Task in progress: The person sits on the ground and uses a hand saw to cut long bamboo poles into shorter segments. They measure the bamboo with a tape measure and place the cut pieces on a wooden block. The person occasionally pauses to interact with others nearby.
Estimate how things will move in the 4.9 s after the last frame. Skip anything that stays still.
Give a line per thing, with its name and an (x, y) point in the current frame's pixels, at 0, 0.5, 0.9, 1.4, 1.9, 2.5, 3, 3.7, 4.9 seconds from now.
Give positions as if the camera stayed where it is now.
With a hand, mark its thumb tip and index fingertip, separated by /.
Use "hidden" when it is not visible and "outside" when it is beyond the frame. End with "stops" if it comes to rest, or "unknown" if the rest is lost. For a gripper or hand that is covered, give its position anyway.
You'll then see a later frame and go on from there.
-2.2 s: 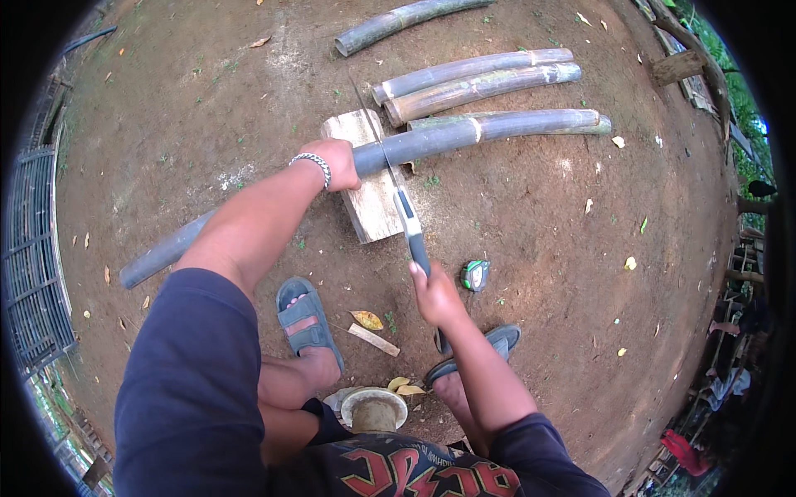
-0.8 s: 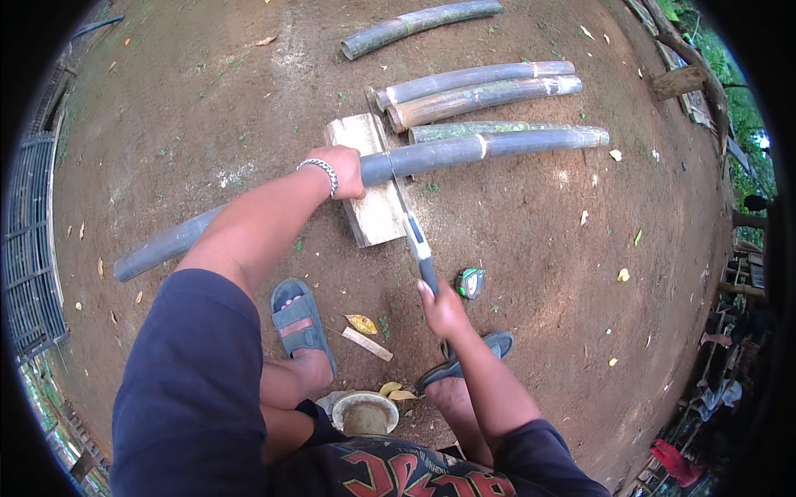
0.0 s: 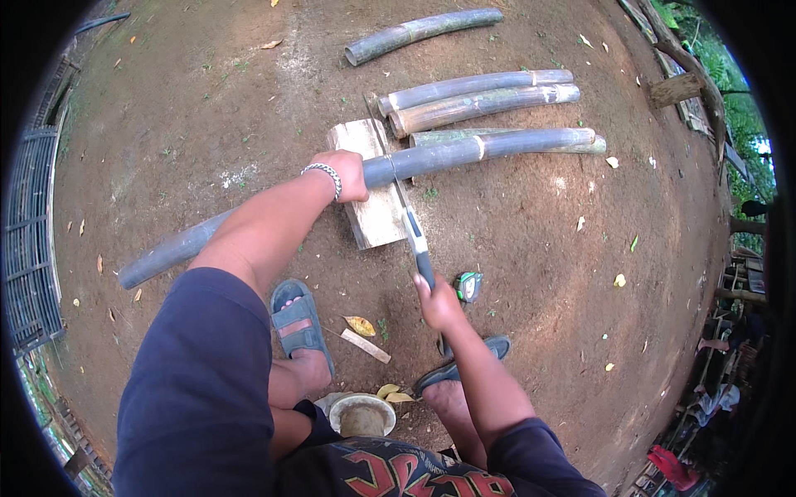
hand saw with white and grey handle: (412, 224) (405, 211) (406, 207) (419, 277) (422, 290) (406, 214) (416, 266) (404, 221) (407, 237)
right hand: (419, 287)/(431, 293) (413, 279)/(424, 286) (413, 275)/(423, 284) (418, 315)/(428, 320) (423, 325)/(434, 327) (411, 283)/(423, 289) (419, 313)/(428, 316) (410, 286)/(420, 292) (411, 296)/(421, 303)

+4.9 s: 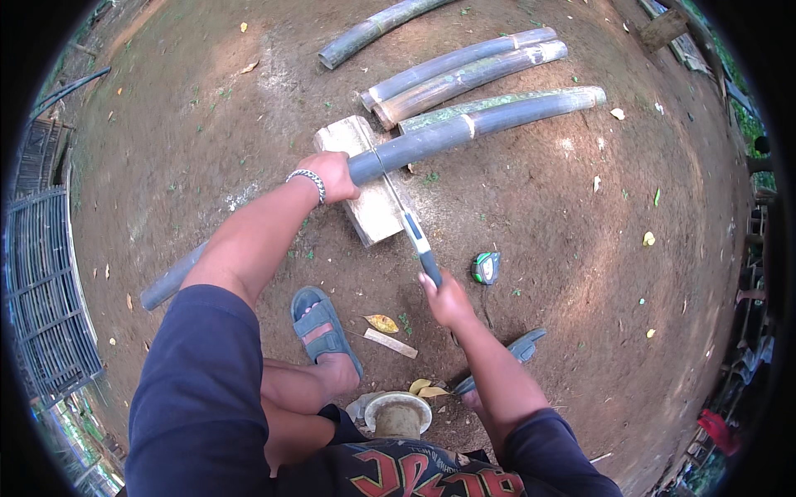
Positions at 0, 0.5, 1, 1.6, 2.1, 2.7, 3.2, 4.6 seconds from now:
hand saw with white and grey handle: (412, 226) (396, 210) (410, 265) (419, 278) (414, 245) (435, 304) (432, 298) (406, 265)
long blue-grey bamboo pole: (358, 169) (351, 167) (339, 168) (344, 167) (355, 165) (348, 173) (342, 170) (328, 184)
left hand: (350, 193)/(337, 170) (345, 190)/(333, 167) (329, 187)/(327, 169) (333, 185)/(332, 165) (349, 189)/(337, 166) (343, 197)/(332, 172) (338, 199)/(326, 175) (330, 207)/(318, 185)
right hand: (424, 285)/(437, 291) (410, 272)/(424, 281) (422, 314)/(432, 315) (427, 329)/(438, 330) (420, 302)/(434, 312) (435, 344)/(449, 347) (437, 334)/(450, 337) (422, 321)/(438, 325)

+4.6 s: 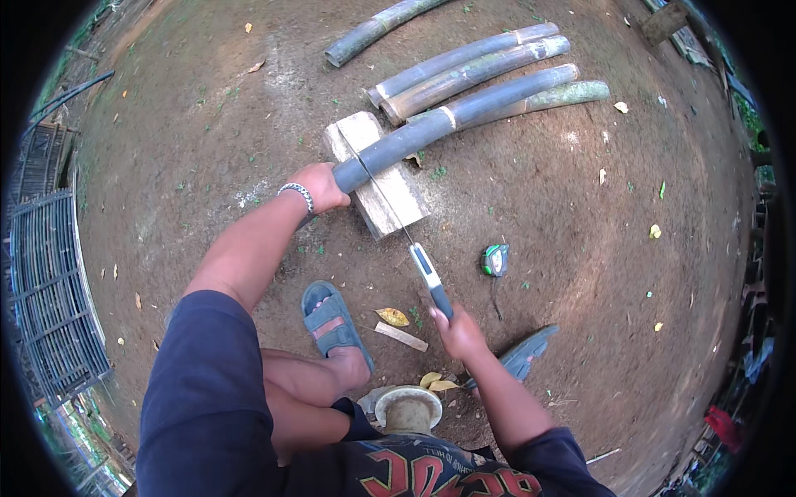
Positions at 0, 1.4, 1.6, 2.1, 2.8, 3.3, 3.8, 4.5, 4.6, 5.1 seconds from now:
hand saw with white and grey handle: (420, 258) (436, 272) (442, 259) (428, 213) (433, 242) (423, 209) (429, 244) (427, 233) (430, 242) (426, 210)
long blue-grey bamboo pole: (343, 178) (371, 187) (381, 176) (384, 175) (381, 176) (381, 174) (371, 174) (380, 181) (383, 190) (387, 176)
left hand: (345, 200)/(333, 178) (365, 210)/(354, 186) (375, 199)/(364, 172) (381, 196)/(371, 167) (380, 196)/(368, 168) (381, 196)/(369, 168) (372, 194)/(363, 164) (379, 205)/(368, 175) (380, 209)/(370, 178) (385, 200)/(371, 174)
right hand: (437, 315)/(452, 319) (443, 322)/(452, 327) (445, 309)/(453, 315) (436, 268)/(447, 277) (440, 288)/(450, 297) (433, 267)/(443, 277) (441, 294)/(450, 303) (438, 284)/(447, 296) (439, 288)/(447, 300) (436, 269)/(444, 278)

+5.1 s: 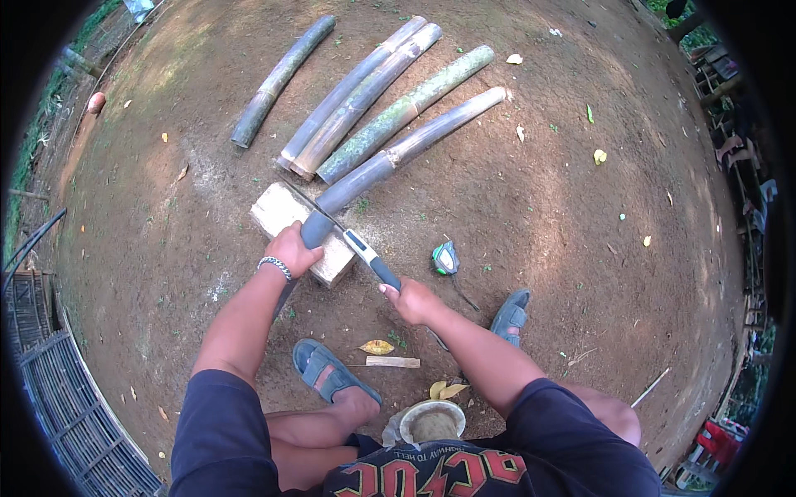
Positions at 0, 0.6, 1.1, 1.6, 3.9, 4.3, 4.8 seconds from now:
hand saw with white and grey handle: (358, 245) (363, 255) (375, 270) (377, 250) (551, 330) (557, 350) (573, 322)
long blue-grey bamboo pole: (313, 231) (306, 239) (309, 235) (307, 222) hidden (410, 137) (417, 131)
left hand: (319, 253)/(300, 235) (316, 258)/(295, 237) (316, 257)/(292, 231) (313, 245)/(286, 218) unknown
right hand: (386, 292)/(402, 297) (395, 299)/(408, 303) (402, 307)/(415, 311) (404, 296)/(419, 305) (529, 380)/(541, 376) (537, 394)/(548, 391) (552, 372)/(559, 369)

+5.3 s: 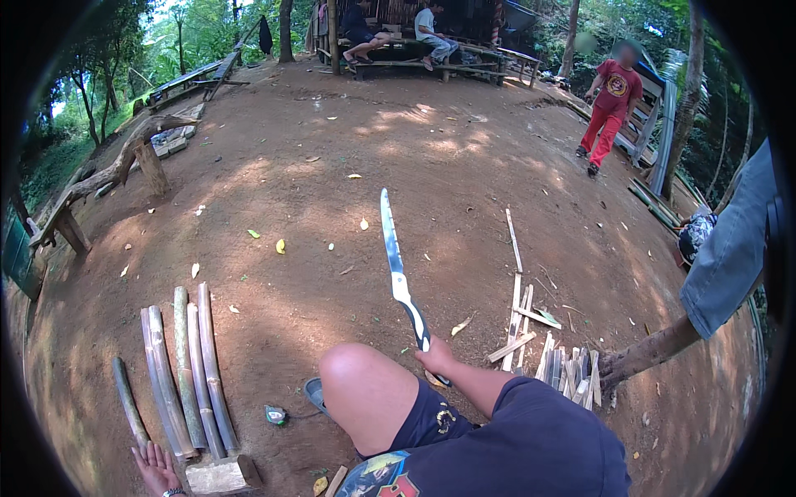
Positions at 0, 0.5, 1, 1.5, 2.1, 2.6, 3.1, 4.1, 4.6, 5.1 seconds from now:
hand saw with white and grey handle: (400, 288) (420, 271) (443, 285) (499, 313) (525, 349) hidden hidden (565, 217) hidden hidden
left hand: (132, 449)/(144, 443) (190, 456)/(189, 451) (200, 456)/(199, 453) (209, 464)/(210, 466) (224, 469)/(223, 473) (193, 481)/(201, 489) outside (228, 482)/(234, 484) (233, 487)/(242, 491) (279, 440)/(279, 445)
right hand: (419, 353)/(427, 347) (420, 322)/(426, 322) (448, 350)/(455, 345) (518, 374)/(526, 366) (558, 408)/(568, 398) (433, 309)/(436, 290) (348, 450)/(328, 433) (319, 455)/(299, 433) (294, 464)/(273, 447) (296, 387)/(300, 379)

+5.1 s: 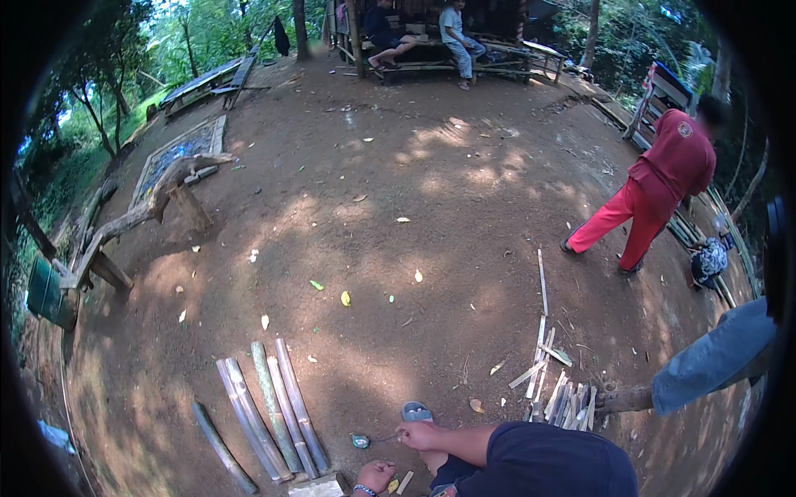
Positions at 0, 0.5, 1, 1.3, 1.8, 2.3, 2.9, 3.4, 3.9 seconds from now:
left hand: (384, 469)/(382, 471) (272, 364)/(274, 370) (339, 297)/(333, 301) (401, 168)/(397, 170) (407, 193)/(394, 198) (471, 131)/(460, 129) (495, 102)/(488, 105) (492, 104)/(487, 106) (512, 71)/(507, 74)
right hand: (399, 440)/(398, 431) (572, 387)/(571, 387) (533, 319)/(533, 324) (553, 220)/(556, 231) (573, 242)/(575, 254) (560, 183)/(561, 192) (560, 139)/(561, 145) (579, 114)/(581, 117) (560, 108)/(562, 112)

